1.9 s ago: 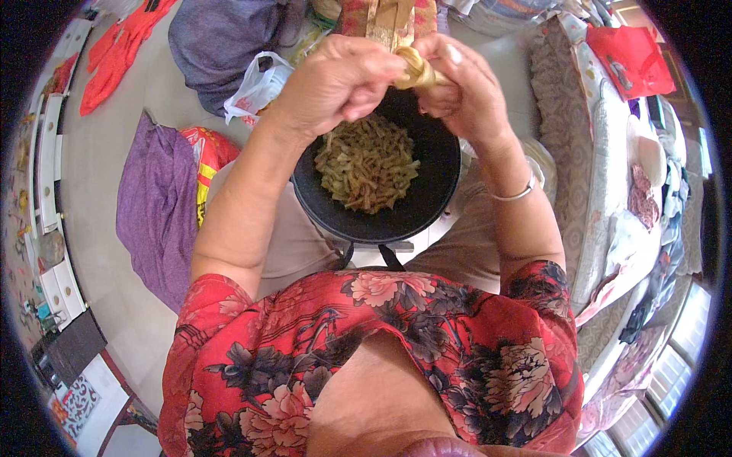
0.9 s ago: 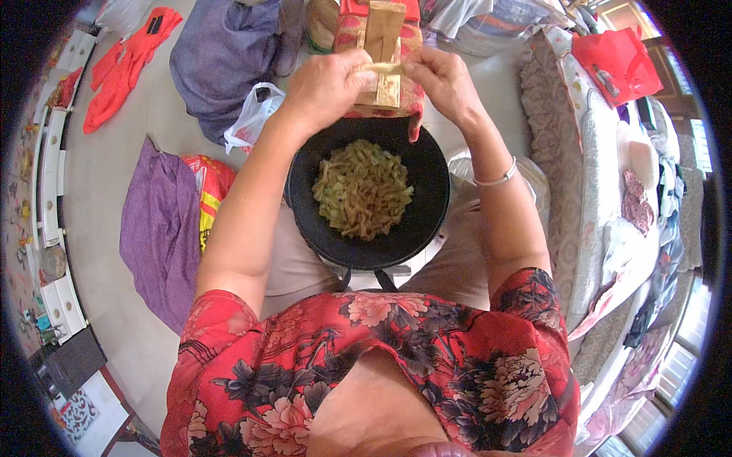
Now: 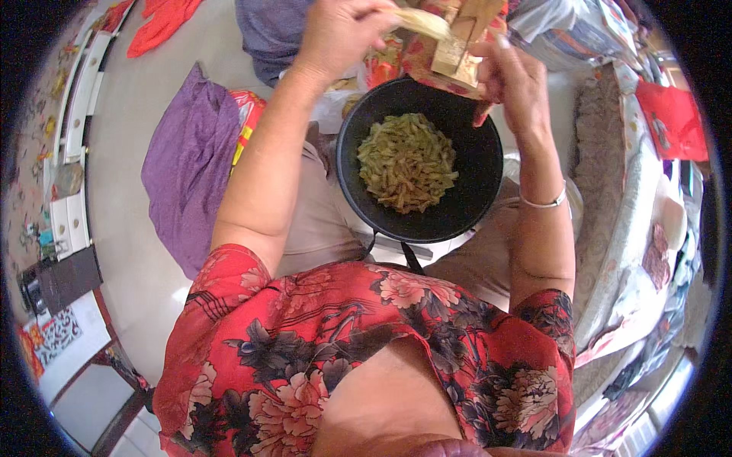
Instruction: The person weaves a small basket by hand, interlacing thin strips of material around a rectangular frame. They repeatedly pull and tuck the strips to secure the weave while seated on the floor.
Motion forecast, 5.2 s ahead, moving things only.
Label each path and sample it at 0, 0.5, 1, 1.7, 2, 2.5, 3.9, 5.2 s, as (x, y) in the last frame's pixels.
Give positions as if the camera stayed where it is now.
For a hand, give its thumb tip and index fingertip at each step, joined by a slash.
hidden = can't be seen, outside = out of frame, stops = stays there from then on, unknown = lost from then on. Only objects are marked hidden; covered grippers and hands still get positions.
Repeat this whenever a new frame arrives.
long pale yellow strip: hidden hidden hidden hidden hidden (510, 195) (574, 235) (607, 220)
left hand: (391, 26)/(391, 7) (331, 39)/(324, 37) (386, 135)/(384, 130) (394, 174)/(391, 168) (383, 187)/(381, 181) (394, 197)/(391, 187) (407, 205)/(405, 197) (458, 186)/(458, 182)
right hand: (495, 38)/(473, 55) (613, 76)/(594, 78) (499, 208)/(500, 211) (542, 196)/(544, 193) (510, 181)/(520, 178) (530, 205)/(526, 204) (598, 236)/(599, 234) (683, 290)/(682, 280)

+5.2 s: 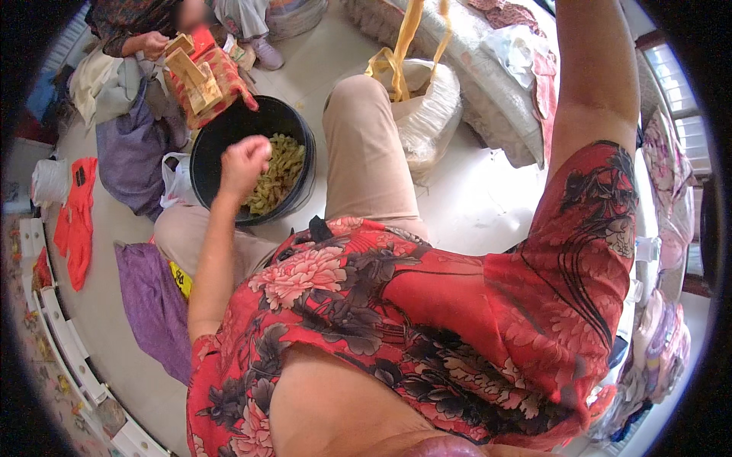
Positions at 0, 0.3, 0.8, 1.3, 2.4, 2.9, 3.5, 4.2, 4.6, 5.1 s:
long pale yellow strip: (405, 40) (351, 70) (327, 71) (304, 76) (293, 95) (273, 70) (278, 77) (270, 74) (208, 60) (186, 106)
left hand: (267, 147)/(269, 146) (308, 0)/outside (209, 23)/(214, 27) (273, 60)/(264, 70) (233, 102)/(234, 109) (281, 153)/(276, 156) (268, 174)/(267, 174) (283, 177)/(280, 177) (203, 88)/(214, 75) (141, 91)/(153, 87)
right hand: outside outside outside (294, 15)/(284, 28) (240, 89)/(240, 95) outside/(252, 2) outside/(264, 10) (247, 23)/(244, 31) (219, 67)/(223, 78) (196, 99)/(204, 112)

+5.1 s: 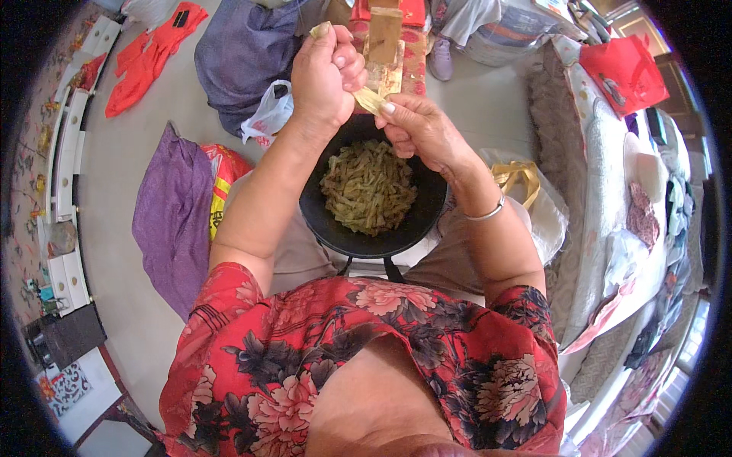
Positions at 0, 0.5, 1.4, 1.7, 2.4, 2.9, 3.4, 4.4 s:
long pale yellow strip: (371, 102) (396, 97) (386, 111) (396, 109) (397, 107) (395, 108) (394, 116) (389, 56)
left hand: (328, 27)/(347, 39) (393, 97)/(409, 81) (375, 94)/(376, 95) (384, 97)/(375, 95) (379, 98)/(357, 119) (367, 106)/(348, 126) (382, 113)/(383, 106) (374, 57)/(367, 51)
right hand: (386, 102)/(383, 125) (380, 107)/(386, 95) (393, 111)/(391, 106) (410, 113)/(402, 105) (412, 109)/(408, 115) (420, 100)/(421, 115) (400, 115)/(400, 119) (403, 54)/(404, 56)

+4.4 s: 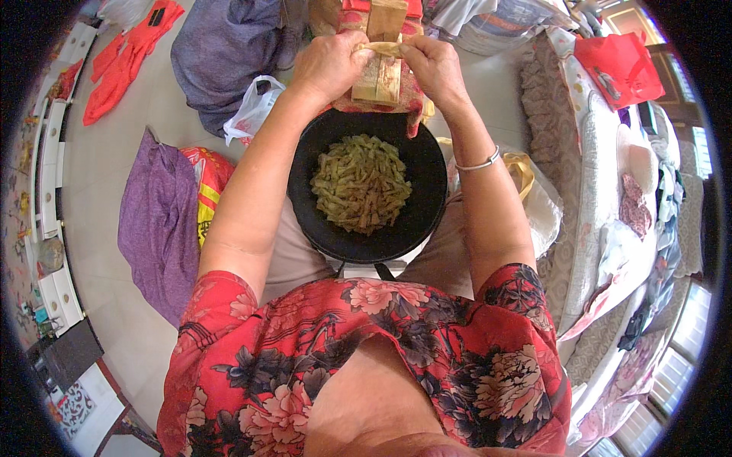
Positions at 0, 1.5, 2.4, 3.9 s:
long pale yellow strip: (387, 49) (382, 86) (379, 107) (383, 55)
left hand: (370, 51)/(363, 44) (388, 89)/(399, 64) (359, 93)/(357, 95) (370, 63)/(362, 57)
right hand: (402, 47)/(403, 50) (373, 95)/(370, 88) (380, 112)/(378, 103) (401, 56)/(405, 59)

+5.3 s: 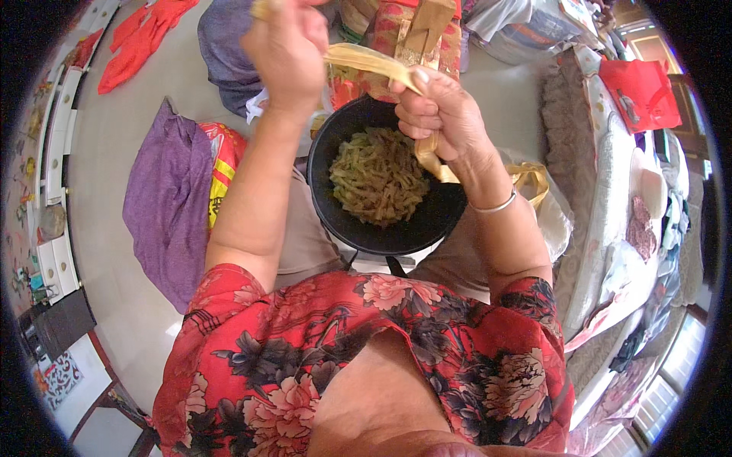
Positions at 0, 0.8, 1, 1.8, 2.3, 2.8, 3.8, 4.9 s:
long pale yellow strip: (383, 64) (418, 101) (412, 99) (430, 93) (417, 104) (430, 80) (378, 73) (413, 95)
left hand: (307, 8)/(341, 9) (401, 77)/(404, 78) (397, 80)/(398, 85) (400, 80)/(370, 109) (401, 92)/(398, 92) (414, 86)/(405, 82) outside/(322, 8) (401, 85)/(405, 89)
right hand: (413, 77)/(402, 89) (423, 87)/(427, 101) (418, 92)/(411, 90) (463, 94)/(452, 98) (436, 103)/(436, 111) (450, 82)/(453, 88) (408, 80)/(393, 97) (416, 97)/(414, 89)

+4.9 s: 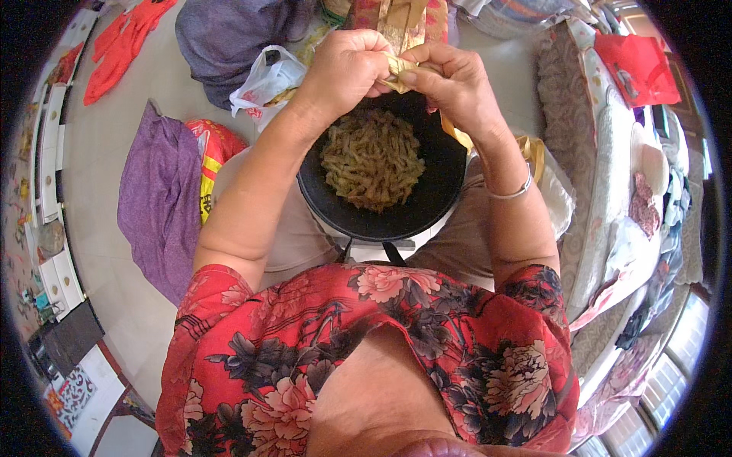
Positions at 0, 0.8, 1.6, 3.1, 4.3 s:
long pale yellow strip: (399, 72) (420, 70) (403, 17) (408, 82) (414, 56)
left hand: (386, 63)/(390, 67) (378, 55)/(359, 91) (392, 20)/(379, 16) (382, 49)/(391, 44) (358, 43)/(342, 76)
right hand: (402, 74)/(399, 66) (457, 70)/(448, 77) (426, 12)/(430, 14) (416, 50)/(412, 85) (458, 67)/(444, 68)

